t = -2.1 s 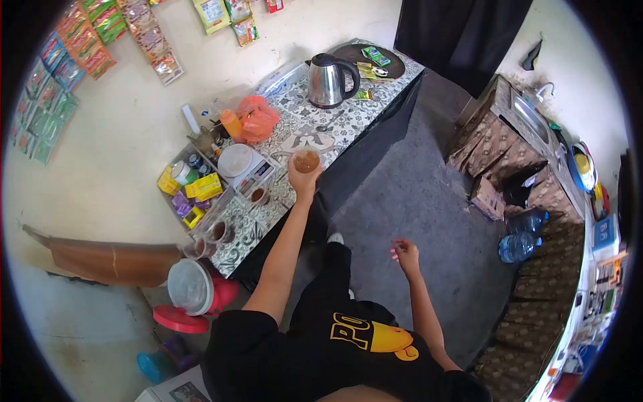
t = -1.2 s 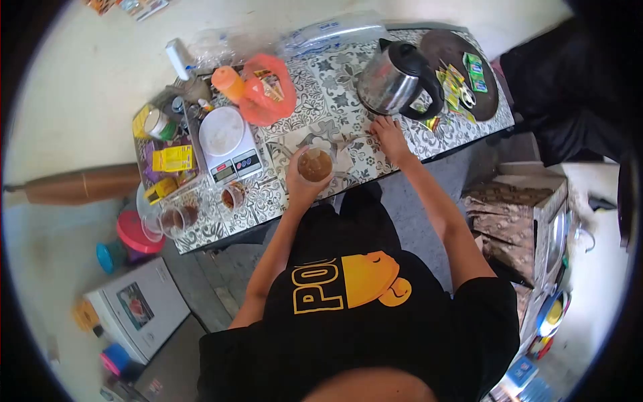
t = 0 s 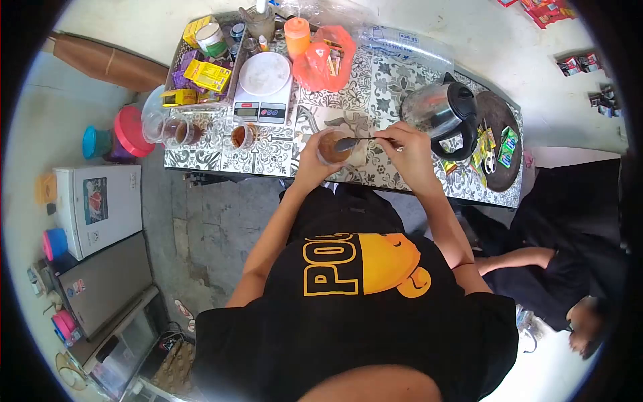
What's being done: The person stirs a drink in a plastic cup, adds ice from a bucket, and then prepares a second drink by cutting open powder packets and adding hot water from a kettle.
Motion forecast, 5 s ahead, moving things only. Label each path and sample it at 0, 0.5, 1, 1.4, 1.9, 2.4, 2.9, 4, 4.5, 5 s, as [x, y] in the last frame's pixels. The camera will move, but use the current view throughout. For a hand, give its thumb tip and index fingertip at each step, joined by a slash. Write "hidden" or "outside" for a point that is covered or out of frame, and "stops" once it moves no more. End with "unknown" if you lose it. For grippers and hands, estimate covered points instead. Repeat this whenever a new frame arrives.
metal spoon: [360, 141] [357, 135] [335, 150] [342, 147] [341, 148] [337, 148] [342, 151] [343, 156] [348, 152] [344, 161]
right hand: [383, 142]/[378, 133] [375, 135]/[372, 128] [346, 166]/[336, 158] [355, 155]/[345, 147] [352, 157]/[344, 155] [349, 148]/[343, 143] [356, 153]/[346, 149] [353, 162]/[346, 161] [357, 151]/[353, 150] [355, 162]/[349, 160]

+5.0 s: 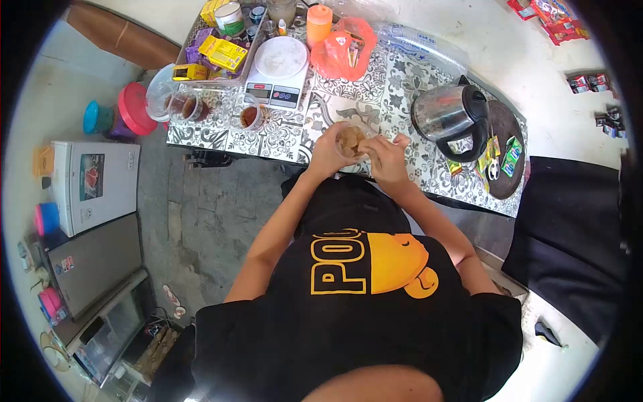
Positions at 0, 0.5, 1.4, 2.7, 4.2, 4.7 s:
plastic cup of light brown iced drink: [352, 142] [353, 142] [353, 143] [372, 104] [403, 36] [404, 35]
metal spoon: [358, 149] [366, 145] [368, 148] [412, 102] [472, 26] [446, 7]
left hand: [358, 156]/[346, 124] [362, 158]/[352, 125] [364, 158]/[351, 127] [383, 127]/[384, 84] [403, 35]/[417, 7] [402, 41]/[423, 13]
right hand: [369, 151]/[363, 148] [376, 155]/[368, 152] [382, 155]/[370, 153] [441, 117]/[437, 119] [469, 21]/[464, 23] outside

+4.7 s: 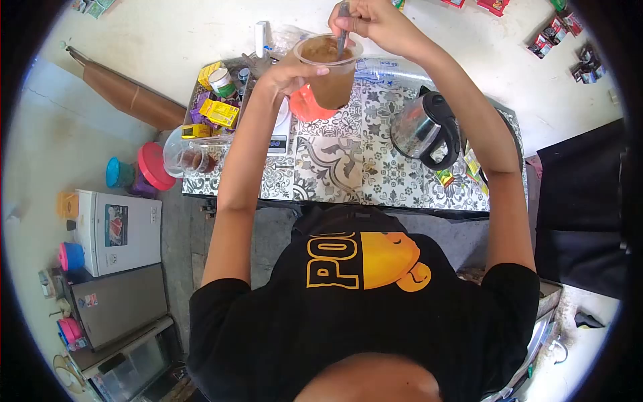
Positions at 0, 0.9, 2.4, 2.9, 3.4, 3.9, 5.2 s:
plastic cup of light brown iced drink: [329, 68] [325, 70] [321, 80] [320, 94] [318, 97] [318, 104] [312, 132]
metal spoon: [343, 32] [324, 43] [328, 54] [332, 82] [331, 92] [334, 82] [347, 119]
left hand: [324, 74]/[342, 43] [325, 70]/[331, 43] [332, 94]/[331, 61] [334, 109]/[324, 73] [337, 111]/[325, 77] [337, 119]/[322, 88] [329, 137]/[303, 121]
right hand: [335, 18]/[335, 28] [326, 33]/[323, 33] [325, 45]/[324, 48] [344, 63]/[339, 68] [344, 83]/[337, 84] [360, 86]/[349, 86] [367, 120]/[364, 118]

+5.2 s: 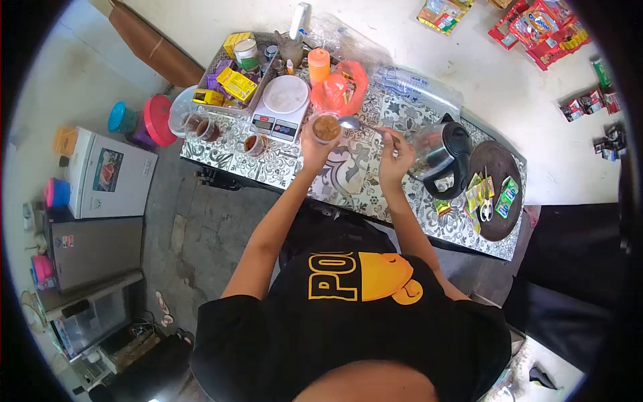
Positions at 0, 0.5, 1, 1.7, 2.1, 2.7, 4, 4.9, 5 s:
metal spoon: [365, 127] [366, 122] [366, 109] [289, 160] [283, 166] [289, 163] hidden [286, 163] [288, 161]
plastic cup of dark brown drink: [253, 145] [253, 145] [253, 145] [253, 145] [251, 143] [248, 150] [246, 190] [214, 210] [213, 198]
left hand: [341, 138]/[319, 116] [311, 157]/[289, 140] [263, 194]/[262, 188] [257, 181]/[245, 174] [261, 151]/[233, 138] [254, 151]/[233, 139] [261, 200]/[235, 166] [215, 223]/[200, 198] [213, 212]/[200, 186]
right hand: [385, 134]/[382, 130] [396, 127]/[391, 124] [395, 104]/[389, 98] [302, 178]/[297, 177] [298, 192]/[291, 189] [304, 181]/[294, 179] [251, 197]/[257, 171] [299, 178]/[301, 169] [298, 175]/[300, 168]

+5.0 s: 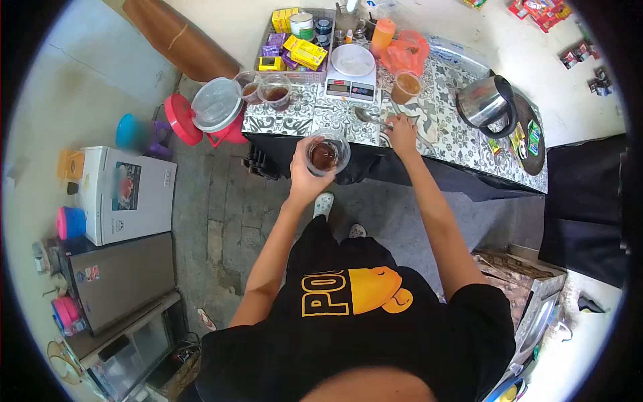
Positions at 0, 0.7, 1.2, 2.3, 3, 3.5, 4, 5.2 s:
metal spoon: [374, 119] [353, 107] [329, 113] [327, 114] [326, 115] [329, 115] [332, 114] [342, 133]
plastic cup of dark brown drink: [325, 154] [327, 122] [326, 123] [329, 120] [329, 121] [342, 116] [340, 122] [338, 132]
left hand: [334, 165]/[318, 137] [330, 132]/[324, 104] [339, 131]/[323, 106] [340, 129]/[326, 105] [338, 129]/[324, 104] [336, 129]/[322, 108] [344, 132]/[333, 108] [341, 135]/[335, 116]
right hand: [387, 130]/[389, 123] [378, 122]/[373, 110] [337, 122]/[338, 119] [338, 120]/[339, 117] [335, 124]/[336, 119] [347, 118]/[348, 114] [344, 127]/[342, 122] [339, 146]/[337, 133]

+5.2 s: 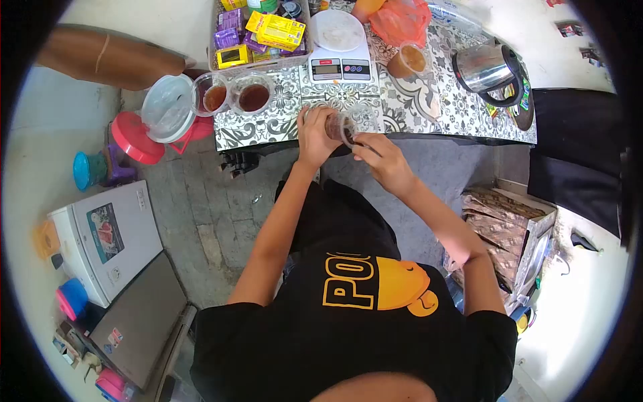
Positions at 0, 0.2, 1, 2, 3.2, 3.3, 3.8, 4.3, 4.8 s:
metal spoon: [360, 145] [342, 137] [344, 130] hidden [345, 125] [346, 127] [348, 138] [342, 134] [342, 134]
right hand: [358, 160]/[356, 148] [349, 165]/[344, 156] [344, 161]/[342, 153] [349, 143]/[346, 136] [342, 152]/[340, 151] [348, 153]/[346, 152] [355, 157]/[347, 156] [356, 147]/[350, 143] [354, 145]/[346, 140]

